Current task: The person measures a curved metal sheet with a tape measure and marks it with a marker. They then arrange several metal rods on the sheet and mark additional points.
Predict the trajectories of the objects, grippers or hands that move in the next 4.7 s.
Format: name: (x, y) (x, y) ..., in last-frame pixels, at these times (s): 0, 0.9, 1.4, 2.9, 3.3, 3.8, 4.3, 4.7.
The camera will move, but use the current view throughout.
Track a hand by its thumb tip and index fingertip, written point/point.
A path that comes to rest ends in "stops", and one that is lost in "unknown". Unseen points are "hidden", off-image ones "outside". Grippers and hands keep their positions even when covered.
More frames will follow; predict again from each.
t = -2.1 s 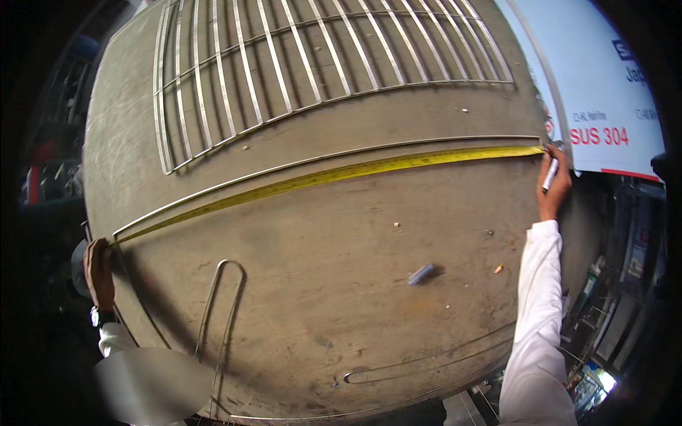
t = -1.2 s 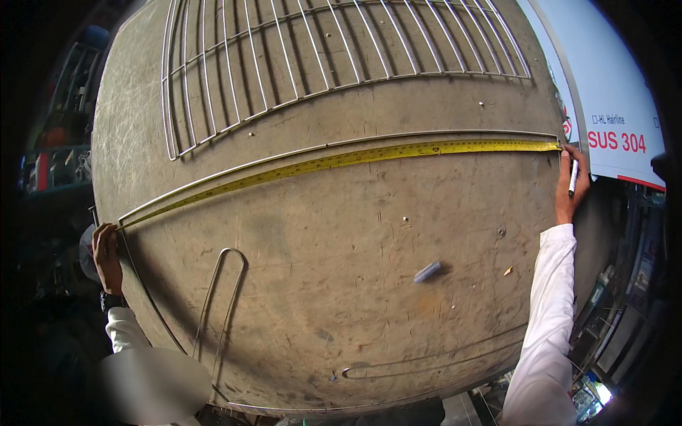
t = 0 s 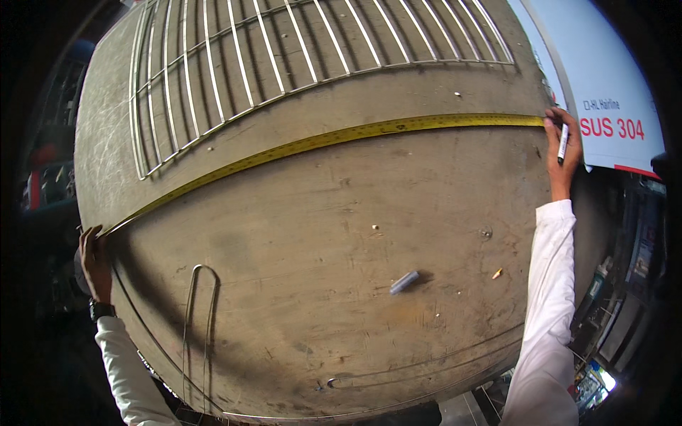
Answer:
yellow tape measure: (309, 144) (295, 142) (349, 130) (380, 125) (294, 141) (266, 153) (265, 156) (258, 152)
white long-nib marker: (563, 143) (563, 142) (556, 135) (552, 143) (552, 143) (557, 129) stops
left hand: (100, 239)/(97, 228) (152, 204)/(148, 199) (141, 207)/(140, 202) (132, 211)/(131, 208) (150, 197)/(145, 195) (111, 253)/(99, 230) (97, 252)/(92, 232) (93, 257)/(86, 232)
right hand: (549, 120)/(553, 109) (550, 118)/(553, 108) (544, 116)/(545, 104) (542, 126)/(549, 111) (531, 121)/(534, 106) (535, 113)/(535, 100) (545, 113)/(541, 101) (540, 110)/(538, 97)

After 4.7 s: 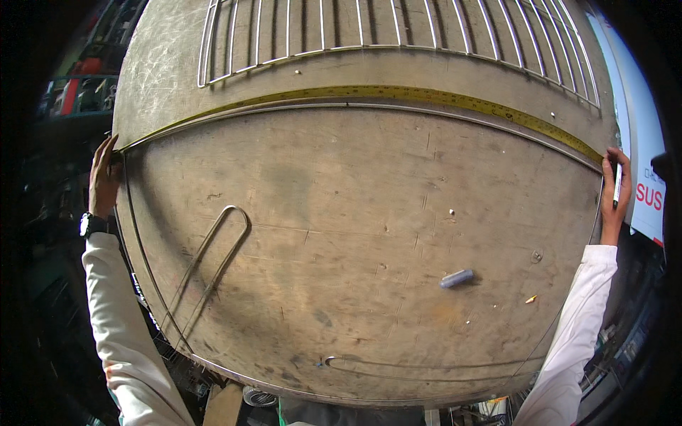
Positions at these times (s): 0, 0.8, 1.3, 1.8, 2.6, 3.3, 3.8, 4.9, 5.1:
yellow tape measure: (350, 92) (359, 97) (355, 97) (360, 96) (478, 115) (476, 116) (479, 114) (365, 92) (358, 95)
left hand: (115, 163)/(114, 136) (288, 106)/(277, 91) (285, 103)/(274, 92) (281, 103)/(272, 91) (235, 106)/(237, 95) (200, 115)/(203, 105) (212, 112)/(214, 101) (267, 95)/(259, 89) (282, 96)/(275, 88)
right hand: (608, 161)/(608, 149) (612, 163)/(616, 152) (610, 162)/(615, 148) (610, 163)/(614, 148) (612, 176)/(616, 154) (608, 169)/(610, 149) (605, 168)/(607, 148) (608, 169)/(611, 149) (612, 170)/(614, 149)

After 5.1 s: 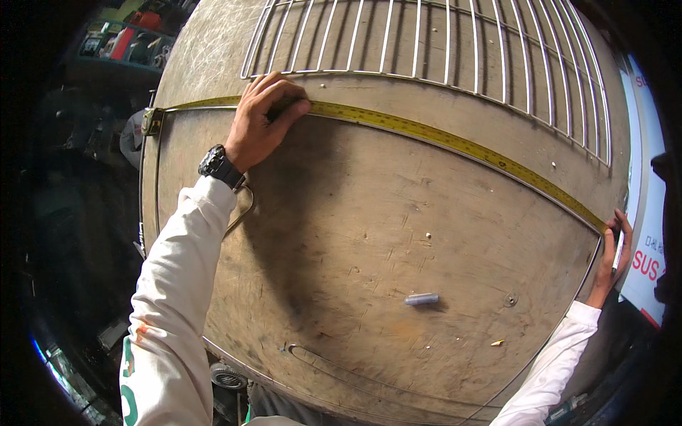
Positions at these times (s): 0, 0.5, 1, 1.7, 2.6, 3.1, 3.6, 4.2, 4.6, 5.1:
yellow tape measure: (371, 118) (387, 121) (414, 135) (396, 132) (394, 126) (379, 133) (358, 150) (357, 147) (363, 143) (356, 145)
white long-nib marker: (618, 250) (628, 266) (616, 260) (611, 261) (609, 259) (603, 260) (598, 263) (599, 261) (621, 257) (607, 252)
left hand: (305, 106)/(301, 98) (311, 105)/(305, 96) (252, 103)/(255, 97) (244, 104)/(244, 99) (243, 102)/(244, 99) (238, 105)/(240, 100) (216, 111)/(219, 104) (215, 109)/(216, 103) (212, 110)/(214, 103) (223, 109)/(225, 103)
right hand: (611, 231)/(618, 211) (629, 241)/(630, 222) (610, 241)/(611, 227) (599, 242)/(598, 242) (598, 239)/(597, 243) (592, 242)/(596, 239) (585, 243)/(592, 243) (587, 245)/(593, 239) (616, 253)/(620, 235) (599, 246)/(607, 228)

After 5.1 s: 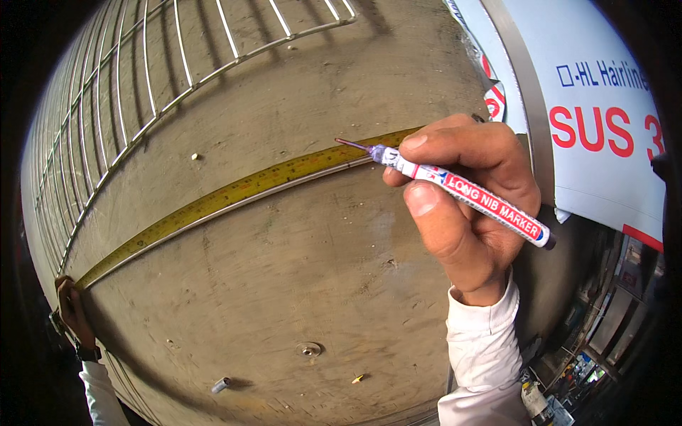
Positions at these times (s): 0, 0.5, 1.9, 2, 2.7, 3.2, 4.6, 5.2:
white long-nib marker: (458, 190) (422, 208) (347, 243) (345, 243) (358, 231) (271, 278) (216, 272) (218, 271)
right hand: (423, 193)/(425, 135) (381, 217)/(377, 182) (314, 244)/(311, 208) (313, 245)/(310, 210) (333, 241)/(333, 175) (247, 258)/(227, 232) (208, 266)/(189, 240) (209, 261)/(190, 241)

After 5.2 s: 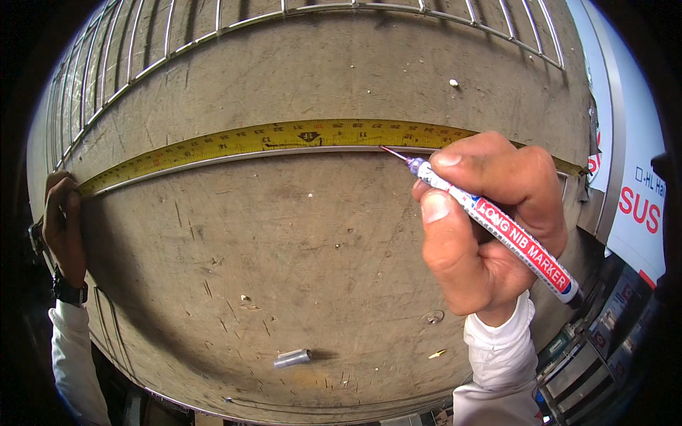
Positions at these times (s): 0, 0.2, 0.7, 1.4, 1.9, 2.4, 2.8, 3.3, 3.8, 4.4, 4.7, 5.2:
yellow tape measure: (215, 145) (215, 144) (203, 146) (211, 143) (199, 145) (203, 141) (182, 147) (168, 152) (182, 149) (174, 149) (174, 147) (181, 145)
white long-nib marker: (490, 219) (498, 222) (442, 237) (442, 231) (371, 246) (360, 223) (406, 219) (282, 249) (332, 266) (286, 241) (283, 237) (521, 130)
left hand: (69, 197)/(69, 184) (69, 197)/(69, 185) (76, 192)/(75, 181) (75, 193)/(74, 180) (77, 192)/(76, 179) (77, 191)/(75, 177) (82, 187)/(79, 177) stops
right hand: (436, 202)/(452, 171) (443, 206)/(460, 173) (387, 218)/(400, 175) (381, 207)/(391, 178) (315, 222)/(316, 185) (315, 200)/(302, 169) (364, 209)/(368, 146) (249, 227)/(241, 186) (282, 237)/(278, 209) (256, 211)/(232, 181) (250, 204)/(227, 174) (541, 174)/(492, 63)

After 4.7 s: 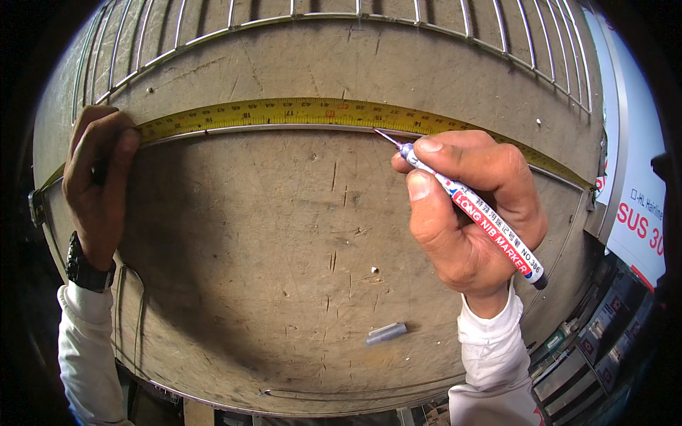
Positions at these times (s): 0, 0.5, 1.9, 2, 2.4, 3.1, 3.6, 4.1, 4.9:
yellow tape measure: (261, 112) (265, 112) (253, 114) (255, 114) (252, 115) (240, 115) stops
white long-nib marker: (471, 207) (590, 170) (473, 213) (506, 202) (428, 197) (473, 189) (388, 191) (370, 192) (428, 215)
left hand: (127, 138)/(127, 126) (125, 134)/(126, 125) (138, 134)/(136, 124) (137, 134)/(135, 124) (139, 134)/(137, 124) (142, 132)/(137, 122) (146, 133)/(138, 122) unknown
right hand: (423, 179)/(426, 150) (595, 189)/(584, 137) (446, 203)/(448, 167) (491, 208)/(483, 169) (376, 177)/(378, 147) (428, 177)/(429, 123) (342, 176)/(339, 143) (323, 178)/(313, 141) (377, 202)/(378, 171)

